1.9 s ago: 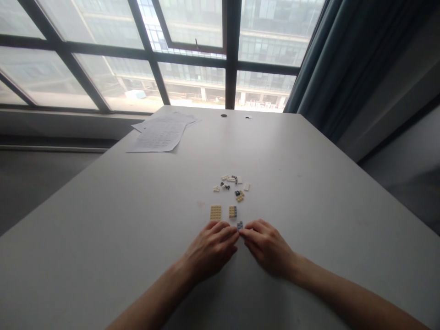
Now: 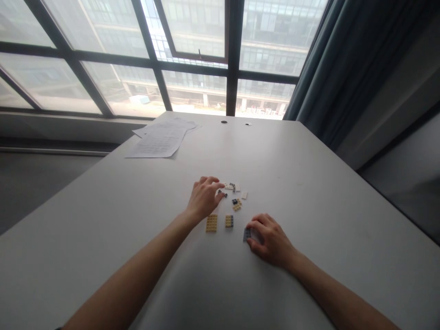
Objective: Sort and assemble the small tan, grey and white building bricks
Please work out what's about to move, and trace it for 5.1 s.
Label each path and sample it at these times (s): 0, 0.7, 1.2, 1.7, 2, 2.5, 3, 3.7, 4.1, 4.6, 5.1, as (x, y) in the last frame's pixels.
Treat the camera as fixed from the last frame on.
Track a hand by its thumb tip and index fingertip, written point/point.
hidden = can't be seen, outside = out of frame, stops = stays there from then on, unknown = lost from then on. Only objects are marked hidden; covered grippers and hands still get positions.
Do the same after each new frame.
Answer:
long white brick: (228, 186) (226, 184) (232, 235) (238, 236) (240, 235) (240, 235) (245, 232) (248, 233) (248, 235) (248, 237) (248, 239)
left hand: (223, 193)/(224, 188) (225, 182)/(230, 187) (231, 238)/(233, 240) (231, 251)/(238, 245) (235, 254)/(243, 244) (233, 254)/(240, 244) (233, 255)/(239, 250) (235, 256)/(239, 252) (234, 256)/(239, 246) (237, 262)/(244, 244) (237, 261)/(245, 245)
right hand: (252, 240)/(246, 229) (250, 240)/(246, 230) (249, 241)/(246, 231) (248, 242)/(246, 232) (249, 242)/(247, 233) (250, 238)/(245, 225) (251, 237)/(241, 236) (253, 244)/(242, 224) (251, 245)/(242, 238) (248, 246)/(243, 237) (250, 245)/(246, 236)

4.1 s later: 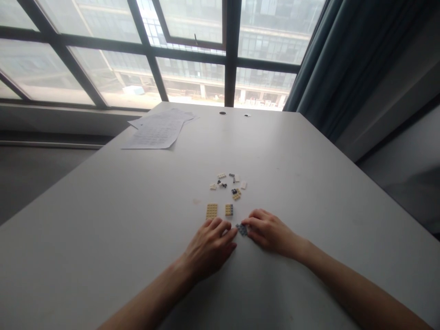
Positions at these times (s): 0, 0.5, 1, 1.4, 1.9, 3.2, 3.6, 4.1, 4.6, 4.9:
long grey brick pair: (242, 229) (243, 227) (242, 227) (242, 227) (241, 227) (239, 225) (241, 223) (241, 211) stops
long white brick: (247, 223) (247, 225) (248, 227) (247, 227) (246, 227) (244, 226) (245, 219) (246, 210) stops
left hand: (234, 243)/(238, 233) (237, 248)/(244, 232) (237, 248)/(245, 232) (235, 242)/(239, 230) (223, 229)/(224, 230) stops
right hand: (250, 232)/(241, 226) (247, 233)/(243, 225) (249, 233)/(246, 224) (249, 234)/(245, 221) (243, 235)/(239, 221) (241, 230)/(237, 220) (242, 227)/(239, 219) (242, 215)/(238, 206) stops

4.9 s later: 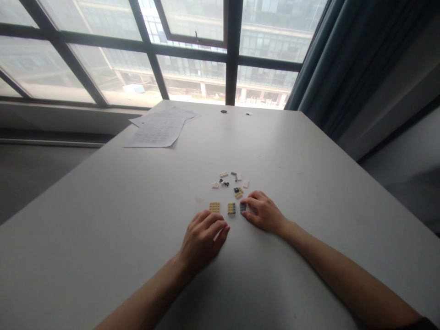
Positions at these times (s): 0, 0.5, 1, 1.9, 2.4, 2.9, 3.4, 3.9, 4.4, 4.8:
small grey brick: (236, 177) (236, 177) hidden hidden hidden (247, 221) (241, 229) (243, 228) (251, 222) (248, 226)
small grey brick: (233, 173) (233, 173) (233, 173) hidden hidden hidden (236, 233) (231, 241) stops
left hand: (227, 228)/(228, 231) (227, 228)/(227, 231) (226, 228)/(227, 231) (230, 174)/(235, 171) (232, 174)/(232, 179) (243, 217)/(246, 221) (235, 239)/(238, 241) (228, 241)/(232, 242) (226, 239)/(231, 240) (231, 239)/(233, 238)
right hand: (244, 213)/(241, 204) (248, 199)/(243, 190) (235, 188)/(232, 187) (252, 179)/(248, 173) (253, 177)/(250, 174) (255, 177)/(252, 174) (251, 233)/(242, 227) (246, 230)/(243, 232) (253, 221)/(250, 225) (252, 227)/(250, 230)

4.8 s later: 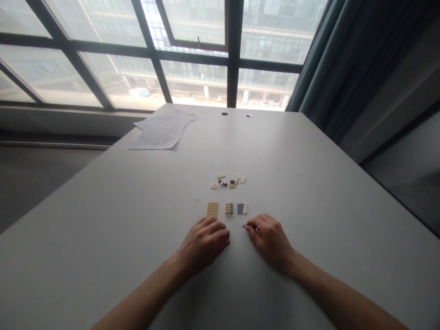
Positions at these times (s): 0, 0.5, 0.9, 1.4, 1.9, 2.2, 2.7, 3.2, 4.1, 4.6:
small grey brick: (245, 226) (241, 233) (236, 231) (237, 231) (238, 227) (243, 217) stops
small grey brick: (229, 241) (232, 234) (234, 231) (234, 231) (236, 227) (240, 217) stops
left hand: (228, 239)/(230, 238) (231, 244)/(233, 244) (233, 244)/(237, 241) (230, 243)/(237, 239) (229, 241)/(233, 241) (229, 240)/(232, 242) (229, 240)/(232, 242) (229, 241)/(232, 243) (222, 234)/(228, 231) (214, 219)/(219, 214)
right hand: (249, 227)/(247, 230) (250, 234)/(241, 235) (239, 236)/(236, 240) (240, 236)/(238, 236) (241, 236)/(238, 239) (245, 223)/(242, 228) (244, 223)/(239, 226) (254, 212)/(248, 209) (234, 182)/(229, 178) (224, 184)/(228, 183)

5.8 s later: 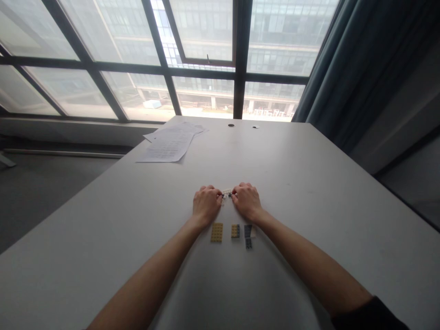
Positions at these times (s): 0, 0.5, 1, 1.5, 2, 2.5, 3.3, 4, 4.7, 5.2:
small dark grey brick: (223, 195) (222, 202) (240, 264) (240, 262) (241, 261) (241, 261) (244, 258) (246, 261) stops
small dark grey brick: (230, 195) (230, 195) (253, 251) (254, 267) (252, 262) (254, 264) (255, 252) (251, 261) stops
left hand: (221, 195)/(222, 196) (220, 202)/(221, 203) (237, 258)/(242, 261) (241, 265)/(236, 261) (240, 262)/(240, 262) (239, 262)/(241, 262) (242, 260)/(244, 258) (246, 265)/(247, 263) (244, 264)/(244, 263) (245, 265)/(243, 268)
right hand: (233, 194)/(233, 195) (230, 195)/(230, 196) (257, 249)/(254, 254) (258, 269)/(261, 270) (256, 263)/(253, 262) (254, 269)/(255, 261) (259, 256)/(255, 254) (254, 265)/(248, 261) (256, 267)/(251, 262) (254, 267)/(252, 269)

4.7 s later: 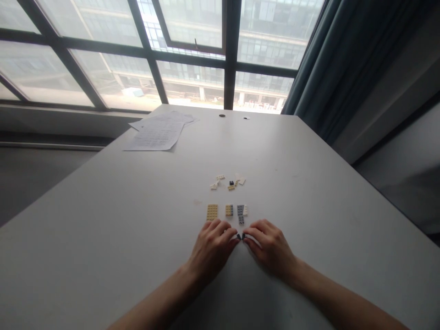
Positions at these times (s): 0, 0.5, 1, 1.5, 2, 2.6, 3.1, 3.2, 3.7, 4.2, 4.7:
small dark grey brick: (244, 237) (243, 237) (242, 237) (243, 230) stops
left hand: (237, 237)/(237, 237) (237, 238)/(236, 242) (236, 237)/(237, 237) (236, 236)/(237, 237) (236, 237)/(238, 237) (236, 236)/(237, 237) (235, 237)/(236, 238) (234, 236)/(236, 237) (218, 208)/(219, 208) (221, 189)/(229, 188) (231, 187)/(234, 188)
right hand: (247, 239)/(243, 236) (246, 240)/(244, 242) (246, 242)/(242, 240) (244, 242)/(240, 239) (244, 239)/(239, 233) (256, 226)/(251, 225) (260, 219)/(258, 220) (259, 218)/(257, 220) (259, 218)/(256, 220) (251, 190)/(243, 182) (241, 192)/(234, 188)

